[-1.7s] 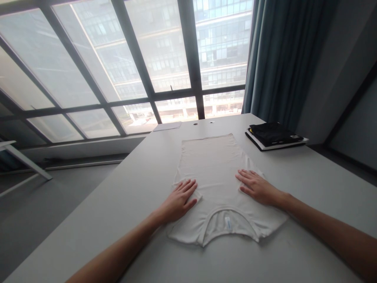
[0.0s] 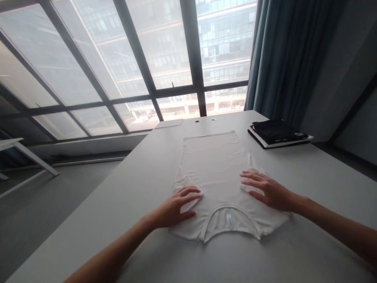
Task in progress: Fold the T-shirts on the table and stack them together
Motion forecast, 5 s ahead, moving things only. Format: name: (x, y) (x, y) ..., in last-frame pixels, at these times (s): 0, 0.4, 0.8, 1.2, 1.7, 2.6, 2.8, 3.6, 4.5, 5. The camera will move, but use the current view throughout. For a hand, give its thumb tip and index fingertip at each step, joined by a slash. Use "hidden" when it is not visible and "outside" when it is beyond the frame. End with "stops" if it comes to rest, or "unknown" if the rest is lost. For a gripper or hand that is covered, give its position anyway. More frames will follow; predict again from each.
white T-shirt: (219, 182) (221, 185) (221, 180) (218, 170) (217, 168) (217, 161) stops
left hand: (195, 213)/(203, 196) (193, 241)/(193, 238) (190, 218)/(192, 223) (192, 175)/(189, 180) (180, 177)/(177, 183) (182, 160)/(179, 160) (188, 159)/(183, 159) (187, 155)/(187, 152) (218, 165)/(218, 157) (192, 156)/(190, 156)
right hand: (250, 192)/(240, 185) (273, 233)/(271, 225) (269, 210)/(272, 217) (246, 169)/(250, 174) (255, 168)/(260, 172) (251, 152)/(252, 152) (244, 151)/(246, 151) (242, 148)/(242, 148) (220, 162)/(218, 154) (237, 148)/(238, 148)

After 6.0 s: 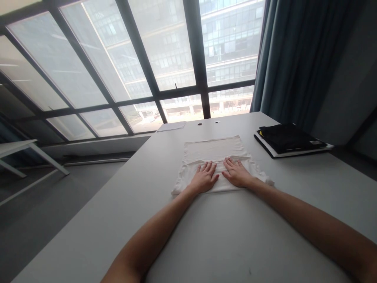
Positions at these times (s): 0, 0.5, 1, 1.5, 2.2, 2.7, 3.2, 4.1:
left hand: (219, 176)/(218, 165) (220, 178)/(221, 168) (205, 168)/(202, 161) (198, 169)/(198, 163) (220, 195)/(221, 179) (205, 184)/(208, 173) (196, 179)/(196, 171) (177, 199)/(184, 187)
right hand: (222, 172)/(222, 162) (229, 168)/(231, 159) (234, 166)/(235, 157) (236, 163)/(235, 156) (223, 193)/(217, 177) (230, 181)/(225, 168) (237, 171)/(236, 163) (262, 188)/(252, 177)

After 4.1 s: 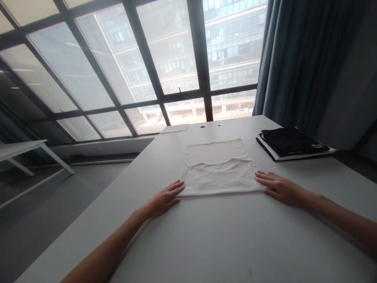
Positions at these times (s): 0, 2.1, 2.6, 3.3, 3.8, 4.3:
white T-shirt: (219, 170) (222, 192) (219, 182) (218, 177) (218, 175) (216, 173)
left hand: (180, 199)/(187, 187) (160, 221)/(163, 222) (161, 173)/(163, 169) (181, 162)/(181, 163) stops
right hand: (264, 191)/(254, 179) (302, 209)/(290, 203) (277, 160)/(276, 154) (249, 155)/(248, 154) (250, 156)/(247, 155) (247, 153)/(245, 152)

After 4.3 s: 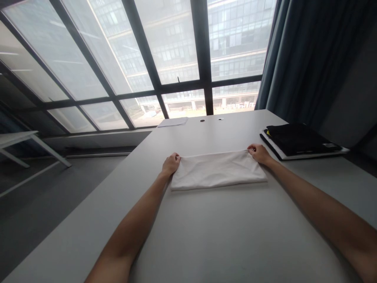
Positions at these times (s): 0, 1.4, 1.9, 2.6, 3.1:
left hand: (180, 157)/(180, 157) (204, 166)/(200, 158) (220, 162)/(218, 154) (220, 162)/(218, 154) (208, 160)/(206, 154)
right hand: (250, 150)/(248, 149) (232, 158)/(233, 151) (221, 161)/(219, 154) (225, 160)/(224, 153) (237, 154)/(237, 148)

